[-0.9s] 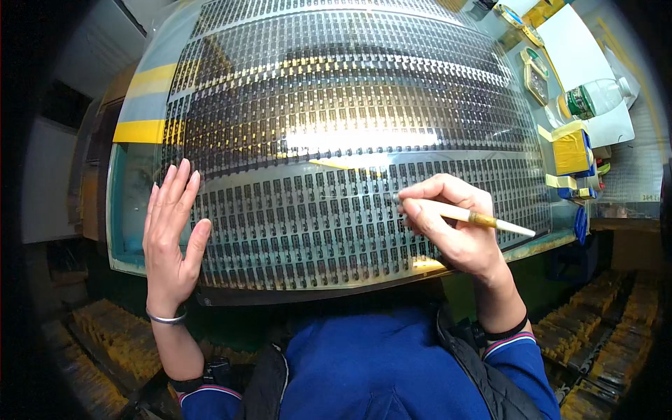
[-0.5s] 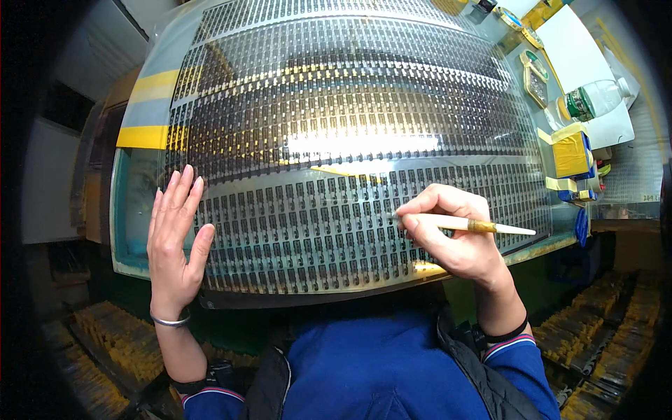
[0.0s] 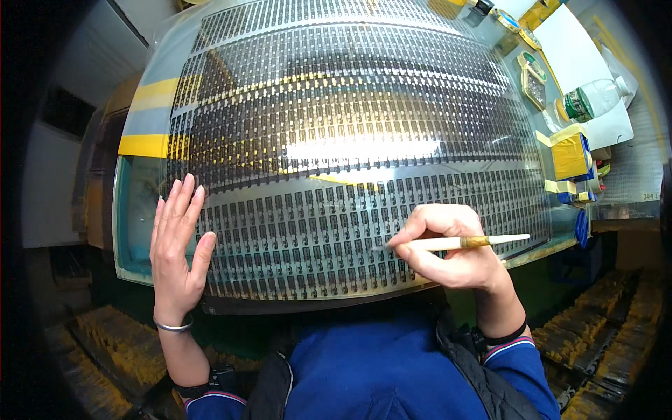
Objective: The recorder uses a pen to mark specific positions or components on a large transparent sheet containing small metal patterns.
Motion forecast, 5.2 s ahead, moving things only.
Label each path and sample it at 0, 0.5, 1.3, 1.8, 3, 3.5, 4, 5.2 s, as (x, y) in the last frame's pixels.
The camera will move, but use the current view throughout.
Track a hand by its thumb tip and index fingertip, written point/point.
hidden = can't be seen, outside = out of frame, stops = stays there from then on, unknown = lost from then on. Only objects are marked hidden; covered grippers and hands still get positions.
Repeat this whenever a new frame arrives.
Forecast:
white pen tool with yellow tape band: (458, 243) (495, 223) (446, 263) (433, 259) (396, 334) (429, 241) (413, 235) (416, 231)
large transparent sheet with metal patterns: (354, 142) (348, 146) (347, 143) (338, 142) stops
right hand: (403, 243)/(399, 240) (449, 190)/(435, 180) (383, 255)/(365, 227) (371, 255)/(369, 248) (348, 361)/(332, 339) (362, 219)/(352, 198) (353, 229)/(348, 222) (356, 231)/(350, 225)

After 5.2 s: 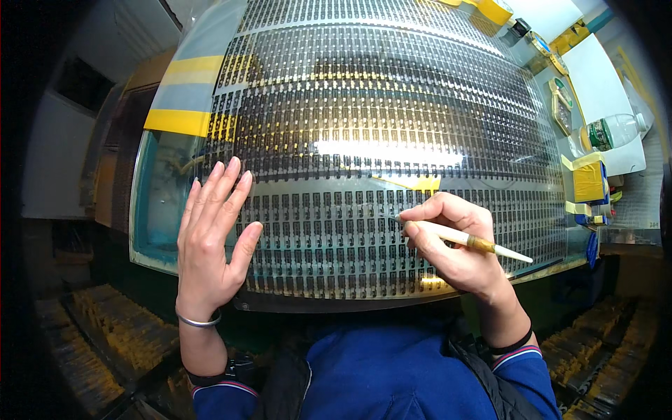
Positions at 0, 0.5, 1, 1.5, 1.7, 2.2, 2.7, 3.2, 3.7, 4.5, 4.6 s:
white pen tool with yellow tape band: (465, 239) (460, 239) (411, 294) (464, 275) (416, 381) (469, 275) (470, 273) (438, 358) (429, 376) (501, 310) (528, 254)
large transparent sheet with metal patterns: (382, 147) (382, 147) (383, 142) (383, 138) (382, 136) (379, 138) (384, 136) (388, 135) (392, 133) (392, 136) (394, 138)
right hand: (408, 237)/(401, 230) (401, 231)/(396, 223) (383, 287)/(380, 246) (412, 255)/(407, 221) (377, 396)/(359, 373) (409, 264)/(405, 259) (419, 270)/(414, 266) (400, 381)/(384, 368) (393, 397)/(385, 376) (452, 322)/(431, 311) (489, 236)/(470, 223)

